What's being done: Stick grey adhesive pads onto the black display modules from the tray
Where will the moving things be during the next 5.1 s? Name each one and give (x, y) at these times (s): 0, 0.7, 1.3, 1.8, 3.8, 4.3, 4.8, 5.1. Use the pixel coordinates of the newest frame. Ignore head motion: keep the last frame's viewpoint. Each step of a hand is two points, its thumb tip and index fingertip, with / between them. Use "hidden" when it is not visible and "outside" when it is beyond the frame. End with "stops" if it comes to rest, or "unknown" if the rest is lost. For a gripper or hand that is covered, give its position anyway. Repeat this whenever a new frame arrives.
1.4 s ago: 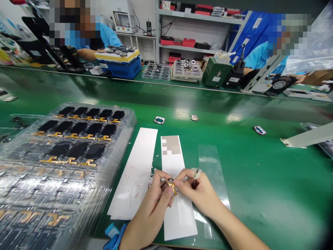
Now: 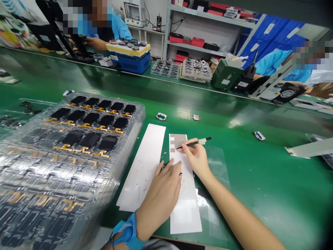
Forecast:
black tweezers with taped grip: (195, 143) (232, 156) (234, 193) (230, 193) hidden (292, 45) (238, 196) (224, 202)
black display module with orange flex cable: (172, 169) (180, 178) (182, 181) (182, 181) hidden hidden hidden hidden
black display module with orange flex cable: (73, 138) (73, 138) (73, 138) (73, 138) (73, 138) (73, 139) (100, 167) (186, 185)
grey adhesive pad: (178, 149) (192, 158) (186, 180) (184, 182) hidden hidden hidden hidden
left hand: (180, 176)/(184, 174) (182, 172)/(182, 176) (184, 178)/(182, 178) (179, 173)/(182, 177) (6, 98)/(39, 95) (81, 134)/(77, 129) (118, 164)/(115, 157) (188, 181)/(181, 182)
right hand: (181, 143)/(184, 145) (214, 155)/(218, 154) (211, 184)/(217, 185) (206, 185)/(213, 187) unknown

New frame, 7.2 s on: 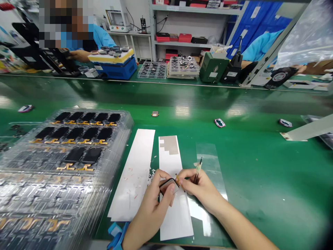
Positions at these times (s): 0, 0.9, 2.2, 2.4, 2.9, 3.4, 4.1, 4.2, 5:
black tweezers with taped grip: (198, 171) (197, 183) (196, 180) (193, 181) (193, 184) (215, 153) (196, 145) (196, 145) (208, 153)
black display module with orange flex cable: (169, 186) (168, 185) (167, 185) (168, 185) (167, 187) (172, 183) (174, 175) stops
left hand: (173, 182)/(171, 188) (169, 179)/(171, 185) (173, 183)/(170, 184) (172, 181)/(170, 185) (167, 180)/(168, 186) (172, 179)/(174, 184) (175, 177)/(179, 169) stops
right hand: (175, 179)/(178, 188) (174, 180)/(175, 188) (173, 181)/(176, 187) (173, 182)/(176, 187) (172, 184)/(176, 188) (205, 148)/(194, 159) (183, 146)/(187, 147) (183, 146)/(187, 147) (190, 153)/(196, 154)

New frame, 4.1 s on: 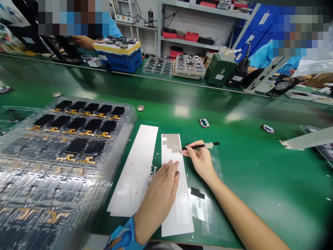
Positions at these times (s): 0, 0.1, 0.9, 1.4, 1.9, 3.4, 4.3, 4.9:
black tweezers with taped grip: (200, 146) (200, 145) (214, 155) (205, 156) (204, 156) (212, 155) (214, 170) (214, 170)
white backing sheet with grey pads: (175, 183) (175, 183) (174, 188) (177, 193) (173, 194) (172, 194) (173, 187) (173, 187)
grey adhesive pad: (177, 151) (177, 151) (180, 155) (180, 161) (180, 163) (187, 160) (180, 176) (179, 178)
left hand: (178, 176)/(181, 168) (177, 176)/(181, 168) (178, 176)/(181, 167) (178, 171)/(182, 167) (177, 171)/(181, 166) (178, 173)/(183, 168) (175, 169)/(178, 173) (176, 169)/(178, 175)
right hand: (187, 146)/(190, 147) (187, 146)/(190, 147) (196, 154)/(200, 154) (189, 159)/(193, 160) (191, 159)/(195, 159) (199, 156)/(202, 155) (196, 171)/(201, 170) (195, 171)/(201, 170)

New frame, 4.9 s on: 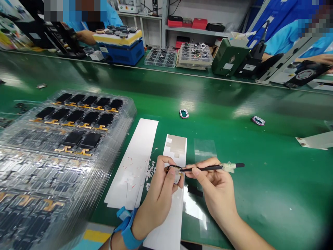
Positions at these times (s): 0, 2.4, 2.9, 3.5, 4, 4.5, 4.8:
black tweezers with taped grip: (213, 168) hidden (228, 169) (222, 173) (196, 188) (190, 195) (176, 200)
black display module with orange flex cable: (73, 138) (73, 138) (70, 140) (71, 151) (168, 182) (169, 181) (165, 179)

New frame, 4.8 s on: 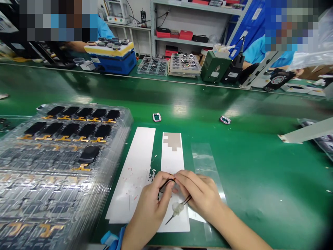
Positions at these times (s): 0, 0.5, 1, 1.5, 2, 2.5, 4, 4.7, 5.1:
black tweezers with taped grip: (181, 206) (188, 171) (191, 172) (191, 176) (192, 176) (189, 174) (221, 166) (220, 184) (232, 197)
black display module with orange flex cable: (167, 186) (165, 187) (168, 187) (167, 186) (168, 186) (167, 185) (166, 177) (172, 182) (167, 187)
grey adhesive pad: (174, 149) (174, 149) (174, 149) (174, 149) (174, 149) (174, 149) (178, 170) (175, 181) (169, 186)
left hand: (172, 182)/(175, 182) (170, 181)/(169, 184) (170, 182)/(169, 183) (168, 182)/(169, 183) (170, 181)/(170, 184) (173, 182)/(169, 182) (168, 172)/(172, 177) (170, 174)/(174, 179) (171, 183)/(167, 183)
right hand: (181, 182)/(173, 177) (179, 171)/(186, 179) (173, 179)/(176, 189) (173, 181)/(175, 188) (174, 180)/(176, 188) (174, 180)/(175, 187) (200, 163)/(206, 163) (199, 178)/(204, 181) (207, 185)/(212, 189)

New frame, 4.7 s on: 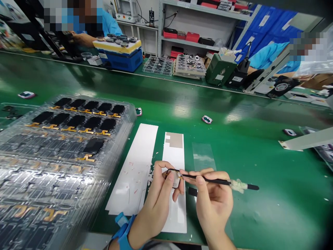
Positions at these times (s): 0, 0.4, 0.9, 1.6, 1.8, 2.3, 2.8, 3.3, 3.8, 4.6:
black tweezers with taped grip: (221, 182) (233, 194) outside hidden (298, 117) (215, 183) (220, 201) (193, 207) (182, 207) (191, 175)
black display module with orange flex cable: (173, 178) (169, 181) (169, 231) hidden hidden hidden hidden hidden hidden hidden
black display module with orange flex cable: (94, 146) (94, 146) (94, 146) (94, 146) (93, 146) (109, 168) (177, 182) (171, 183) (165, 182) (165, 185)
grey adhesive pad: (176, 177) (170, 182) (168, 227) hidden hidden hidden hidden hidden hidden hidden
left hand: (172, 170)/(176, 175) (173, 178)/(169, 178) (158, 248)/(154, 212) (89, 134)/(84, 123) (96, 139)/(90, 134) (103, 171)/(122, 148) (183, 176)/(177, 180) (177, 178)/(180, 179) (172, 178)/(176, 178) (169, 175)/(168, 182)
right hand: (200, 175)/(205, 178) (208, 182)/(214, 185) (181, 215)/(186, 220) unknown

